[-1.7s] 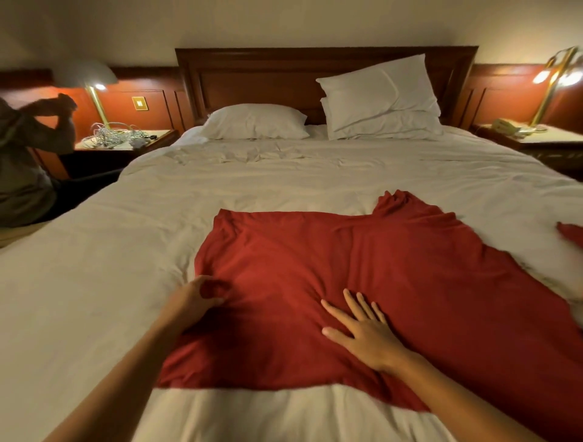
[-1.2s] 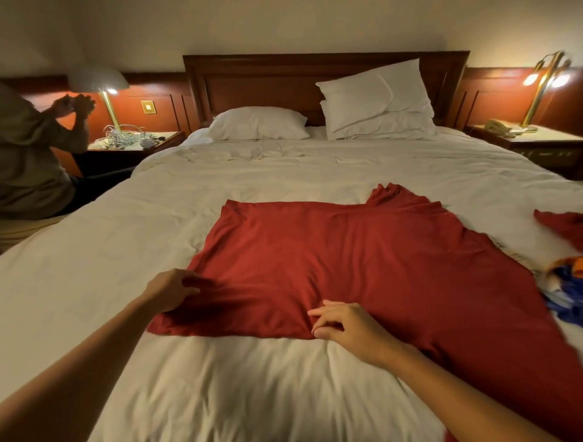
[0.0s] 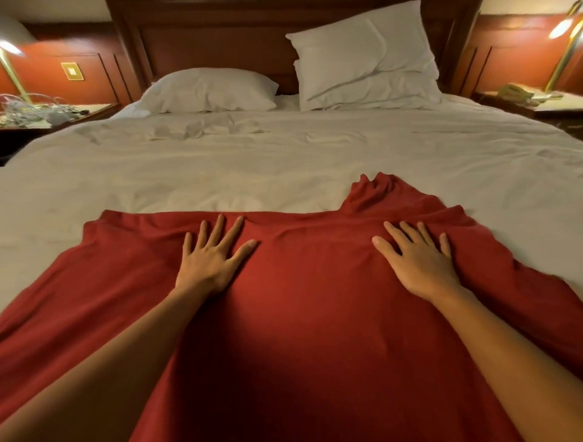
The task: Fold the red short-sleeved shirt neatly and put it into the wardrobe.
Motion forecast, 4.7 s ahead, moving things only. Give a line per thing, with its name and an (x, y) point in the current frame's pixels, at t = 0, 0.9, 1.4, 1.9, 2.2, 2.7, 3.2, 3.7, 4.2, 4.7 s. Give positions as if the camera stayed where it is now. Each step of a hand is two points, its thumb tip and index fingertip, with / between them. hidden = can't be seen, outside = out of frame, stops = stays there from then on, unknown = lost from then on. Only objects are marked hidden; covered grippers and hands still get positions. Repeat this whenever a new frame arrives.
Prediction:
red short-sleeved shirt with plaid collar: (332, 310) (322, 281) (322, 285) (312, 284) (261, 290) (260, 307) (299, 398) outside outside (263, 337)
left hand: (250, 245)/(238, 213) (256, 219)/(250, 195) (254, 215)/(249, 193) (249, 213)/(241, 191) (215, 250)/(217, 220) (148, 235)/(136, 220) outside/(163, 402) outside outside (29, 338)/(20, 313)
right hand: (379, 240)/(387, 225) (343, 186)/(349, 174) (358, 191)/(363, 185) (339, 177)/(347, 174) (270, 253)/(282, 225) (274, 251)/(293, 228) outside/(324, 382) unknown

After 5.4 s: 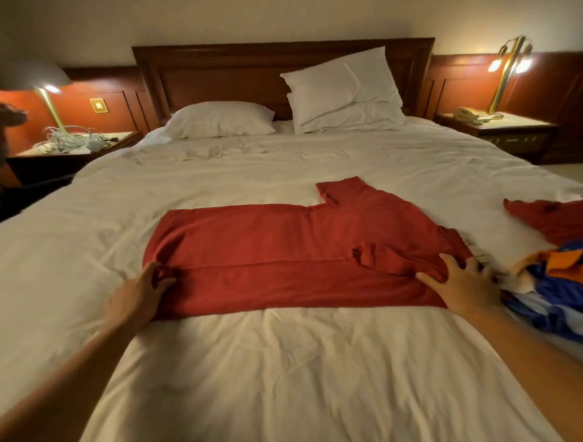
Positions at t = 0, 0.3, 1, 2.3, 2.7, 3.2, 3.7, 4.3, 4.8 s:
red short-sleeved shirt with plaid collar: (305, 255) (306, 256) (298, 290) (305, 285) (313, 288) (319, 289) (321, 298) (351, 291) (311, 292)
left hand: (173, 280)/(161, 270) (157, 268)/(141, 262) (154, 316)/(147, 316) (296, 299)/(291, 278) (299, 297)/(292, 279) (301, 295)/(294, 277) (368, 251)/(356, 247) (360, 274)/(355, 265) (379, 280)/(367, 261)
right hand: (420, 275)/(446, 259) (433, 256)/(453, 251) (341, 312)/(338, 285) (412, 238)/(420, 218) (450, 305)/(467, 288) (453, 265)/(461, 257) (414, 259)/(422, 258) (488, 284)/(485, 291) (436, 277)/(440, 262)

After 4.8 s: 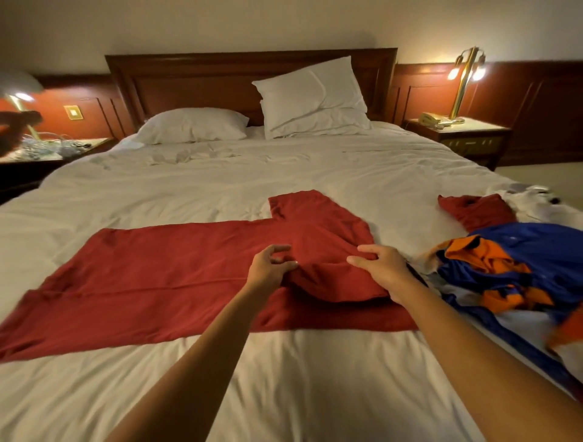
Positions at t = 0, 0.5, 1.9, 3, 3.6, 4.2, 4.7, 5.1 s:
red short-sleeved shirt with plaid collar: (237, 278) (229, 278) (229, 275) (228, 294) (224, 301) (225, 291) (208, 314) (212, 312)
left hand: (297, 265)/(290, 250) (299, 303)/(286, 268) (78, 298)/(55, 286) (122, 307)/(115, 287) (179, 264)/(176, 242) (172, 237)/(163, 238) (91, 299)/(95, 293) (65, 308)/(67, 306)
right hand: (345, 261)/(355, 249) (345, 299)/(364, 259) (357, 273)/(389, 258) (298, 289)/(312, 267) (251, 249)/(263, 228) (268, 218)/(289, 222) (285, 283)/(307, 279) (313, 276)/(327, 273)

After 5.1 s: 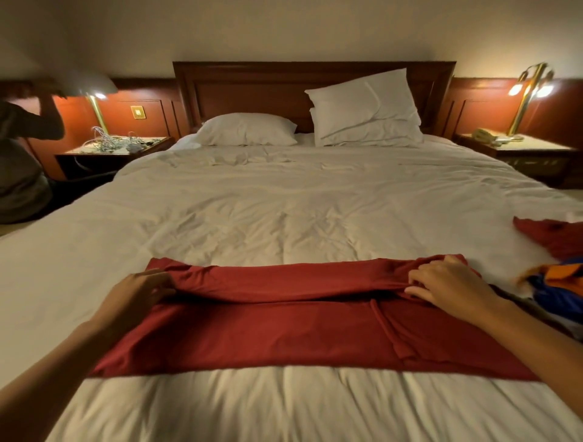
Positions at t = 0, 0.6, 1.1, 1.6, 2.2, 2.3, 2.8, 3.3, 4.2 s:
red short-sleeved shirt with plaid collar: (305, 314) (308, 314) (309, 315) (299, 318) (284, 318) (279, 317) (287, 316) (285, 315) (307, 317)
left hand: (171, 295)/(173, 293) (165, 300)/(159, 299) (166, 298)/(154, 294) (173, 259)/(165, 263) (165, 266)/(153, 254) (161, 274)/(150, 261) (136, 300)/(138, 296) (134, 321)/(132, 317) (210, 278)/(186, 267)
right hand: (405, 289)/(419, 288) (403, 320)/(414, 313) (396, 302)/(422, 314) (302, 308)/(309, 304) (287, 297)/(289, 283) (287, 309)/(289, 294) (293, 294)/(300, 289) (294, 303)/(305, 304) (334, 286)/(342, 272)

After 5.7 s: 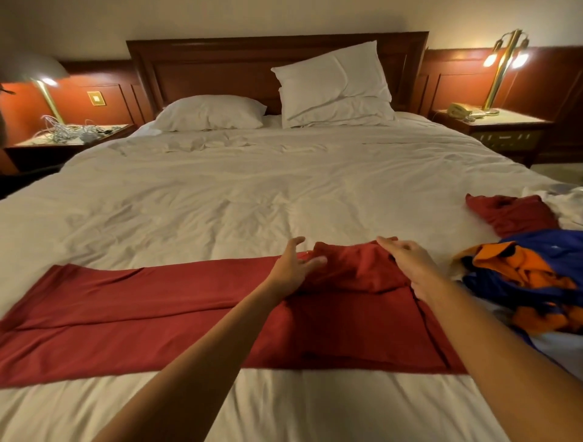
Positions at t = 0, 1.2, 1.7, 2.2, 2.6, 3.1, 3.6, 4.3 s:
red short-sleeved shirt with plaid collar: (255, 314) (246, 315) (248, 314) (255, 313) (253, 313) (248, 312) (234, 313) (230, 311)
left hand: (325, 257)/(308, 240) (324, 278)/(320, 260) (320, 275)/(316, 260) (314, 281)/(318, 262) (317, 286)/(321, 267) (245, 298)/(248, 268) (60, 308)/(62, 282) (51, 304)/(54, 295)
right hand: (378, 235)/(384, 245) (390, 243)/(401, 238) (385, 246)/(390, 235) (387, 260)/(382, 256) (356, 262)/(364, 248) (329, 269)/(350, 257) (194, 313)/(217, 281) (197, 314)/(218, 284)

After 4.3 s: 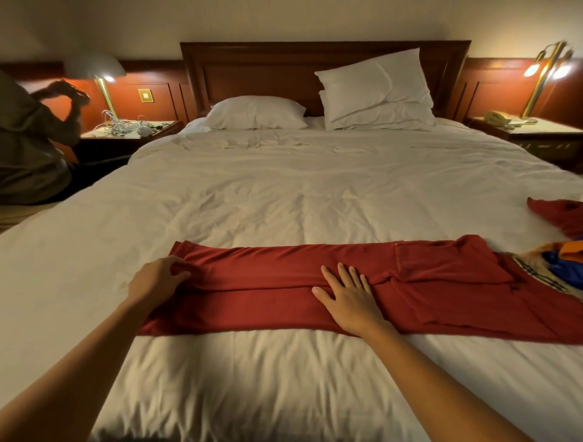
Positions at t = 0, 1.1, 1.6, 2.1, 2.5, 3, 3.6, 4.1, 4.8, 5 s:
red short-sleeved shirt with plaid collar: (342, 287) (430, 289) (423, 289) (415, 292) (408, 289) (410, 288) (407, 286) (338, 296) (340, 298) (339, 254)
left hand: (189, 273)/(188, 265) (325, 286)/(315, 261) (322, 268)/(310, 252) (312, 263)/(300, 246) (311, 264)/(300, 249) (311, 266)/(299, 257) (287, 247)/(287, 252) (252, 231)/(271, 246) (311, 286)/(291, 233) (302, 236)/(314, 200)
right hand: (316, 288)/(324, 264) (378, 280)/(392, 248) (354, 255)/(354, 245) (342, 269)/(359, 249) (453, 261)/(458, 242) (501, 258)/(528, 260) (481, 247)/(510, 223) (304, 235)/(306, 207) (325, 259)/(338, 253) (361, 212)/(363, 209)

